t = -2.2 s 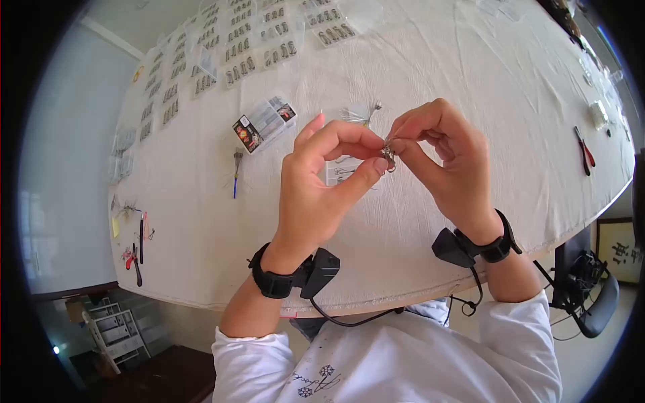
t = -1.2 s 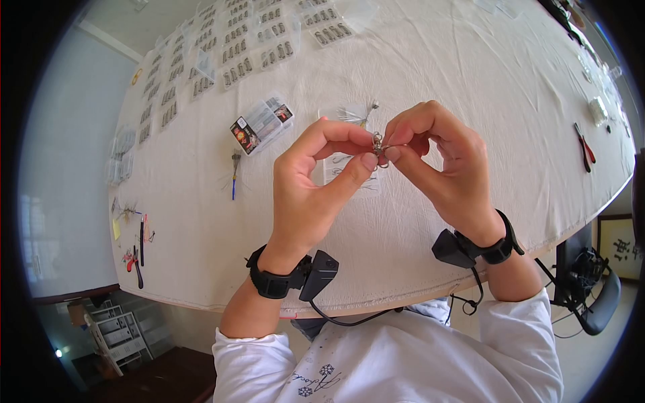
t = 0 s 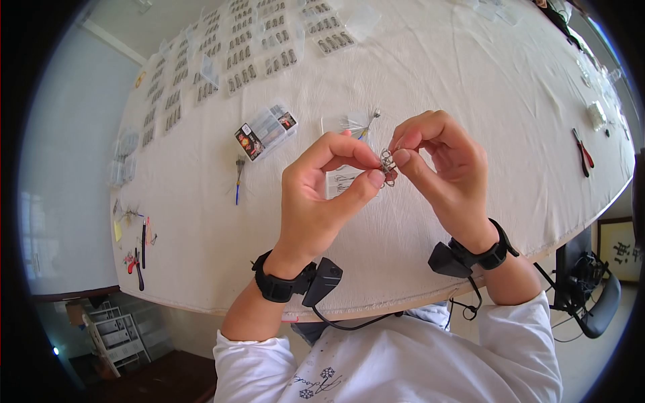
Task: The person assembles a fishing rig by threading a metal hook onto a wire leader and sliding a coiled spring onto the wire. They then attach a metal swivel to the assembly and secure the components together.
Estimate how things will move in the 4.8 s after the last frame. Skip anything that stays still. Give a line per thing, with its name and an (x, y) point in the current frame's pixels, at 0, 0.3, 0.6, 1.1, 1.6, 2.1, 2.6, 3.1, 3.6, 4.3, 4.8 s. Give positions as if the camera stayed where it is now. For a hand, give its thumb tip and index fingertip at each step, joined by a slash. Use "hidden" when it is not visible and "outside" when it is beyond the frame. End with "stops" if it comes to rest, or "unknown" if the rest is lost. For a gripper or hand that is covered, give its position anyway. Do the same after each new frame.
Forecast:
bunch of silver metal swivels: (387, 165) (382, 163) (381, 164) (380, 161) (382, 155) (384, 159) (380, 160) (383, 167) (383, 170) (372, 156) (380, 170)
thin metal wire hook: (393, 156) (390, 164) (386, 168) (388, 160) (389, 159) (389, 160) (385, 160) stops
left hand: (377, 175)/(369, 163) (376, 169)/(360, 153) (377, 174)/(353, 158) (374, 168)/(356, 156) (379, 170)/(367, 154) (382, 172)/(369, 155) (376, 167)/(371, 153) (375, 165)/(374, 162) (377, 170)/(376, 160) (374, 164)/(375, 156) (382, 168)/(377, 140)
right hand: (398, 153)/(405, 147) (399, 162)/(407, 158) (397, 167)/(406, 166) (392, 162)/(406, 158) (391, 163)/(410, 158) (392, 164)/(408, 158) (391, 162)/(405, 158) (390, 159)/(406, 153) (387, 162)/(406, 155) stops

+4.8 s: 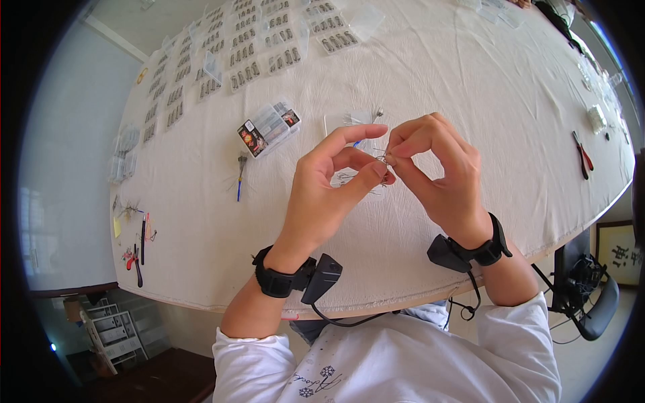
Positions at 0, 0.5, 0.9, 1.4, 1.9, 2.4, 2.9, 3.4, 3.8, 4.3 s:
bunch of silver metal swivels: (383, 168) (376, 155) (379, 162) (376, 157) (375, 162) (377, 162) (368, 161) (373, 157) (376, 158) (381, 162)
left hand: (386, 166)/(380, 138) (380, 167)/(372, 149) (378, 164)/(367, 152) (372, 157)/(364, 151) (366, 158)/(370, 156) (368, 157)/(375, 150) (362, 154)/(370, 150) (364, 154)/(373, 145) (367, 158)/(355, 137) (374, 161)/(362, 149)
right hand: (392, 159)/(405, 154) (402, 147)/(410, 139) (392, 159)/(402, 152) (384, 167)/(396, 158) (385, 174)/(395, 162) (384, 172)/(398, 159) (388, 169)/(397, 160) (398, 162)/(400, 155) (394, 168)/(396, 163) (396, 170)/(405, 162)

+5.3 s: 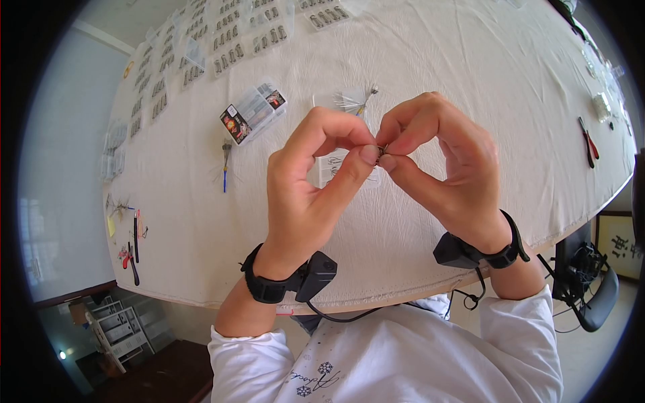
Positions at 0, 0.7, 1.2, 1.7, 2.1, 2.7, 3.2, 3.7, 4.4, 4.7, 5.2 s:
bunch of silver metal swivels: (380, 152) (374, 153) (364, 148) (360, 146) (361, 147) (353, 146) (359, 150) (376, 156) stops
thin metal wire hook: (385, 152) (386, 150) (389, 148) (391, 145) (391, 147) (391, 145) (379, 154) (393, 148) (403, 150) (398, 153) (397, 153)
left hand: (372, 147)/(363, 140) (364, 140)/(357, 135) (355, 138)/(345, 131) (348, 138)/(338, 130) (349, 138)/(339, 130) (338, 135)/(332, 128) (344, 138)/(336, 130) (366, 147)/(356, 139) (372, 157)/(370, 141) stops
right hand: (391, 159)/(403, 153) (394, 153)/(402, 142) (396, 157)/(399, 133) (397, 155)/(403, 133) (394, 158)/(401, 133) (395, 155)/(399, 141) (382, 169)/(387, 147) (391, 156)/(397, 144) (399, 153)/(407, 142) (396, 153)/(402, 143) (396, 154)/(402, 146)

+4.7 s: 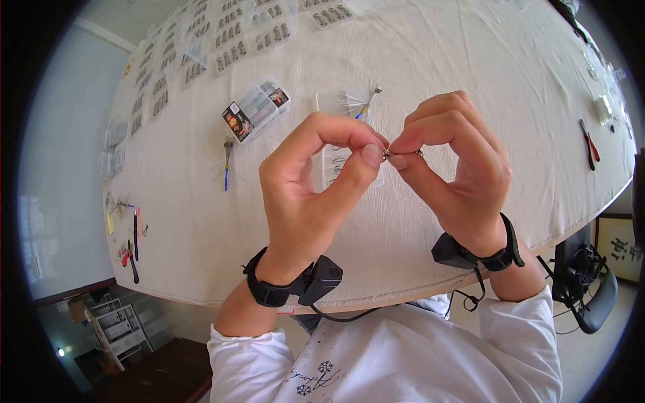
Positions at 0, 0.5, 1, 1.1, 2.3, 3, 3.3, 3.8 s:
bunch of silver metal swivels: (384, 155) (383, 153) (372, 156) (369, 157) (388, 157) (391, 157) (390, 158) (387, 151)
thin metal wire hook: (403, 153) (402, 152) (404, 155) (405, 154) (392, 147) (397, 146) (396, 142) (392, 144)
right hand: (401, 152)/(408, 143) (401, 154)/(408, 146) (401, 156)/(411, 149) (402, 156)/(411, 150) (405, 145)/(407, 142) (410, 143)/(416, 140) stops

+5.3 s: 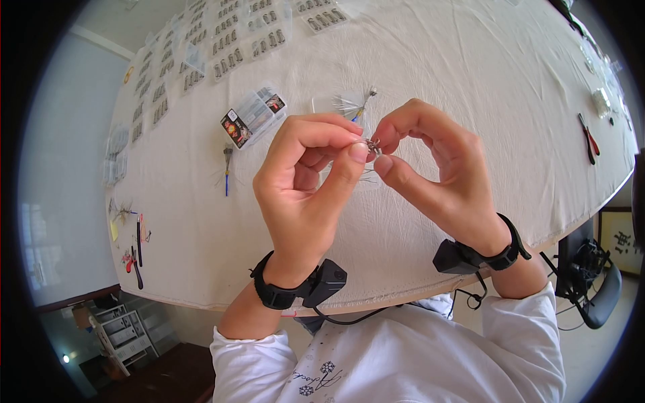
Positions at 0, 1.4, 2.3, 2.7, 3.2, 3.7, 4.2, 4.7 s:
bunch of silver metal swivels: (371, 146) (367, 145) (362, 146) (358, 144) (360, 140) (365, 143) (369, 147) (362, 142)
left hand: (360, 149)/(351, 140) (357, 148)/(350, 138) (349, 146)/(341, 136) stops
right hand: (386, 161)/(386, 146) (388, 153)/(387, 139) (387, 151)/(377, 140) (378, 157)/(378, 151) (387, 144)/(392, 137) (391, 152)/(390, 144) (395, 139)/(397, 128) (399, 143)/(401, 136)

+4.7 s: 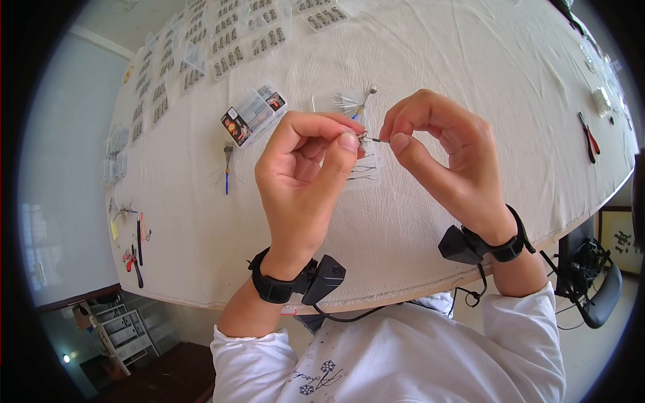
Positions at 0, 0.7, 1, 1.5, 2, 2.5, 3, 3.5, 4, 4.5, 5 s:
bunch of silver metal swivels: (362, 139) (365, 142) (367, 143) (370, 144) (360, 141) (353, 137) (352, 140) (346, 134) (351, 134) (358, 140) (357, 137)
left hand: (351, 140)/(345, 133) (355, 141)/(346, 136) (356, 144)/(347, 137) (361, 145)/(351, 137) (347, 137)/(340, 134) (340, 136)/(334, 132) (337, 134)/(331, 130) (334, 133)/(328, 129) (339, 135)/(333, 131) stops
right hand: (399, 140)/(400, 133) (399, 129)/(392, 123) (386, 150)/(385, 132) (391, 135)/(384, 138) (383, 156)/(382, 134) (384, 142)/(385, 132) (384, 142)/(378, 131) (381, 148)/(386, 131) (383, 143)/(383, 127) (395, 127)/(391, 120) (397, 124)/(398, 115)

